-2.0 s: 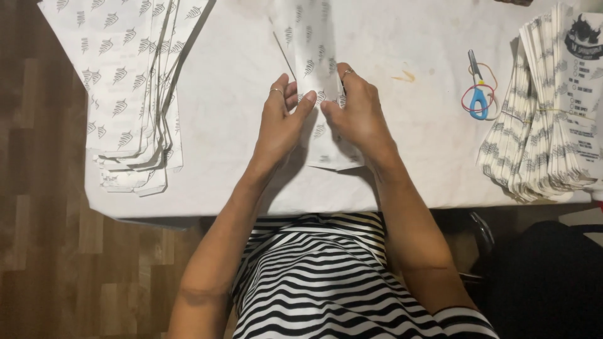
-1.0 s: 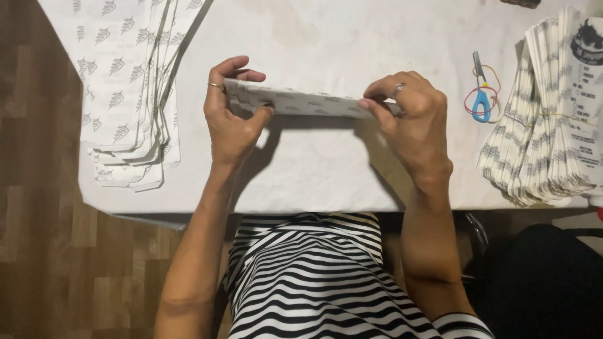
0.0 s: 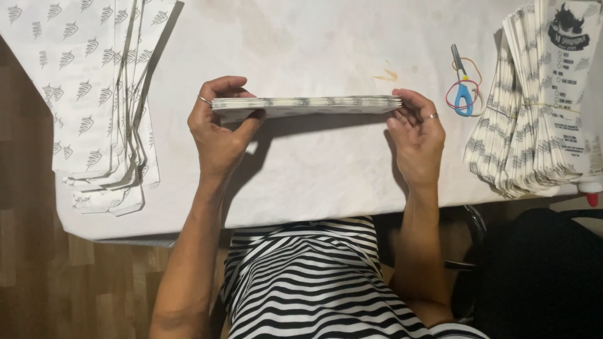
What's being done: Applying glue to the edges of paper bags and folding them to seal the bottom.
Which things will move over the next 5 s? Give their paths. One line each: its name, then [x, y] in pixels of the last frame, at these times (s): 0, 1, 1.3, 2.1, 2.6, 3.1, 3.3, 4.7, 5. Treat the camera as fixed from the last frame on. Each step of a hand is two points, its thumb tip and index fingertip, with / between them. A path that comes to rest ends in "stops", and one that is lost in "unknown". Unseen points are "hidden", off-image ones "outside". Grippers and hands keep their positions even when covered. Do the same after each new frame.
squared stack of printed paper bags: [306, 105] [274, 198] [272, 256] [286, 246] [289, 225] [302, 196] [296, 158] hidden outside
loose pile of patterned paper bags: [94, 94] [94, 94] [94, 94] [94, 94] [94, 94] [94, 94] [94, 94] [115, 81] [129, 88]
left hand: [266, 113]/[245, 83] [406, 261]/[384, 208] [400, 308]/[366, 295] [387, 243]/[375, 239] [354, 207]/[359, 202] [300, 201]/[309, 176] [218, 168]/[214, 136] [135, 136]/[77, 103] [135, 168]/[107, 110]
right hand: [389, 118]/[401, 92] [400, 224]/[437, 211] [396, 288]/[416, 280] [377, 224]/[387, 213] [380, 197]/[370, 194] [387, 171]/[401, 157] [373, 159]/[384, 151] unknown

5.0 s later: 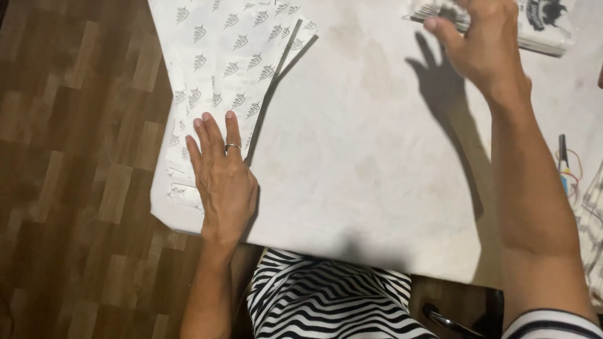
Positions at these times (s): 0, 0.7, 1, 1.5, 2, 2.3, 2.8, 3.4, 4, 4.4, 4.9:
loose pile of patterned paper bags: [226, 85] [257, 111] [259, 117] stops
patterned white paper bag: hidden [443, 136] [478, 151] [489, 172] [489, 191] [487, 191] [489, 191] [536, 176] [546, 181] stops
patterned white paper bag: hidden [390, 111] [406, 127] [401, 152] [401, 152] [401, 152] [401, 152] [435, 147] [478, 176] [477, 188] [478, 186]
left hand: [228, 170]/[228, 115] [404, 246]/[383, 177] [417, 237]/[416, 202] [450, 285]/[450, 255] [453, 278]/[451, 271] [457, 270]/[452, 265] [449, 268]/[454, 267] [413, 227]/[428, 206] [460, 278]/[461, 243] [458, 281]/[458, 268] [458, 268]/[454, 262]
right hand: [429, 19]/[451, 10] [397, 222]/[404, 192] [445, 227]/[451, 209] [438, 271]/[452, 245] [457, 279]/[463, 273] [460, 270]/[465, 271] [479, 272]/[464, 262] [507, 245]/[508, 229] [458, 267]/[466, 250] [462, 282]/[467, 272] [464, 270]/[469, 271]

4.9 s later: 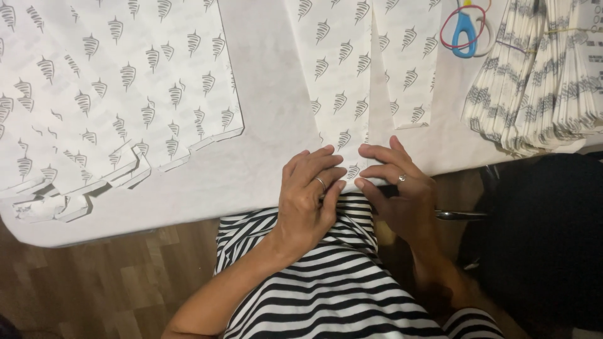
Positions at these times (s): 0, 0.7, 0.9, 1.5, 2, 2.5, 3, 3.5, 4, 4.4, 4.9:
patterned white paper bag: [336, 75] [353, 29] [359, 31] [354, 35] stops
patterned white paper bag: [204, 57] [204, 57] [204, 57] [176, 52] [247, 74] [255, 90] [256, 91] [268, 80] [303, 36] [303, 36] [307, 39]
patterned white paper bag: hidden hidden hidden hidden [119, 76] [119, 76] [119, 76] [119, 76] [119, 76] [119, 76] [106, 66]
left hand: [345, 179]/[343, 173] [355, 138]/[361, 106] [360, 132]/[367, 98] [211, 127]/[212, 89] [307, 173]/[291, 148] [296, 202]/[291, 192] [289, 191]/[287, 188] [286, 183]/[298, 154] [314, 135]/[324, 106] [313, 137]/[324, 107] [219, 125]/[204, 83]
right hand: [355, 179]/[362, 177] [411, 128]/[414, 111] [411, 127]/[414, 109] [400, 132]/[410, 114] [306, 185]/[300, 163] [303, 202]/[300, 187] [299, 189]/[307, 186] [354, 153]/[348, 137] [363, 135]/[364, 117] [362, 131]/[362, 114] [351, 135]/[351, 116]

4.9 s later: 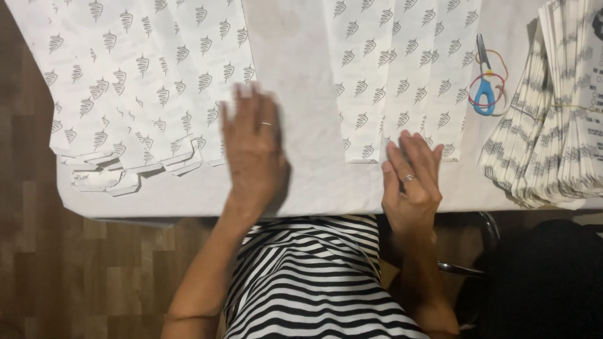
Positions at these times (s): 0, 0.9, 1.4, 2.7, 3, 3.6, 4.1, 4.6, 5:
patterned white paper bag: [226, 66] [311, 76] [310, 75] [315, 73] stops
patterned white paper bag: hidden [202, 81] [202, 81] [268, 71] [266, 72] stops
patterned white paper bag: hidden hidden hidden hidden hidden hidden hidden [145, 81] [132, 73]
left hand: [274, 132]/[275, 95] [320, 165]/[315, 144] [318, 153]/[315, 146] [288, 136]/[293, 105] [298, 140]/[288, 113] [279, 161]/[276, 150] [274, 149]/[272, 145] [208, 116]/[165, 95] [174, 121]/[170, 114]
right hand: [386, 160]/[389, 143] [326, 164]/[328, 149] [324, 153]/[330, 152] [327, 165]/[315, 151] [324, 160]/[313, 148] [282, 161]/[286, 155] [284, 150]/[287, 150] [286, 151]/[280, 143] [287, 152]/[281, 144]

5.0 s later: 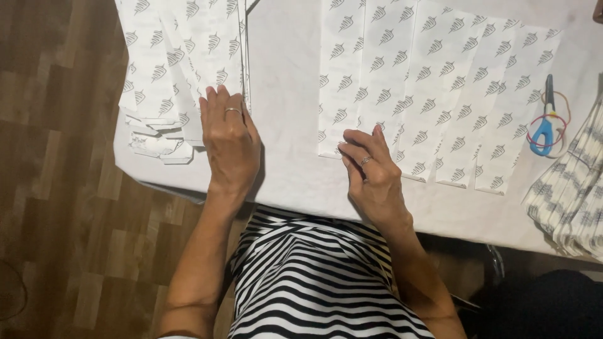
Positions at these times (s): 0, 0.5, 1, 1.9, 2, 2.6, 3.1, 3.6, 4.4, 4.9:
loose pile of patterned paper bags: [179, 71] [179, 71] [179, 71] [179, 71] [179, 71] [179, 71] [181, 61] [171, 58] [165, 74] [165, 74]
patterned white paper bag: [215, 52] [303, 60] [301, 67] stops
patterned white paper bag: hidden hidden hidden hidden hidden hidden hidden [177, 37] [200, 40] [251, 49]
left hand: [241, 104]/[238, 97] [295, 132]/[299, 121] [299, 151]/[291, 125] [296, 145]/[295, 135] [296, 144]/[294, 135] [281, 140]/[289, 133] [236, 86]/[142, 20] [210, 84]/[131, 31] [218, 73]/[206, 65] [266, 107]/[265, 81]
right hand: [343, 156]/[339, 147] [344, 155]/[337, 143] [345, 156]/[334, 144] [301, 148]/[305, 150] [301, 148]/[306, 150] [306, 148]/[305, 146] [311, 148]/[304, 148] [311, 148]/[302, 147] [312, 148]/[303, 148] [306, 148]/[298, 141]

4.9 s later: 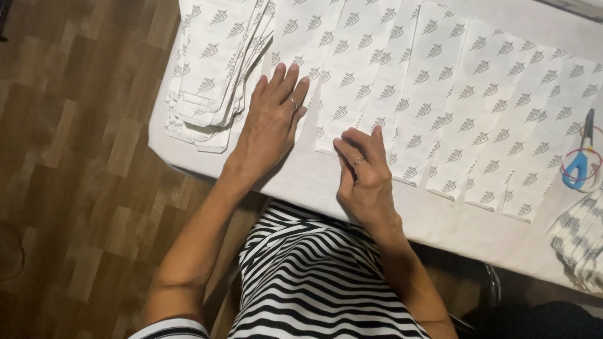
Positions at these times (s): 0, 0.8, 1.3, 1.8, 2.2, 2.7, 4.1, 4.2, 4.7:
patterned white paper bag: [300, 47] [304, 62] [306, 64] [306, 66] [305, 62] [312, 58] [324, 56] stops
white glue bottle with red tip: hidden hidden hidden hidden hidden hidden outside outside [578, 247]
left hand: [305, 106]/[308, 80] [285, 146]/[286, 130] [283, 140]/[284, 134] [287, 137]/[284, 133] [293, 137]/[286, 125] [287, 130]/[296, 126] [509, 195]/[513, 200] [518, 196]/[514, 199] [511, 217]/[522, 199]
right hand: [342, 152]/[335, 144] [287, 148]/[291, 134] [289, 145]/[295, 143] [292, 140]/[297, 144] [295, 140]/[297, 138] [304, 139]/[301, 128] outside outside [553, 244]/[595, 250]

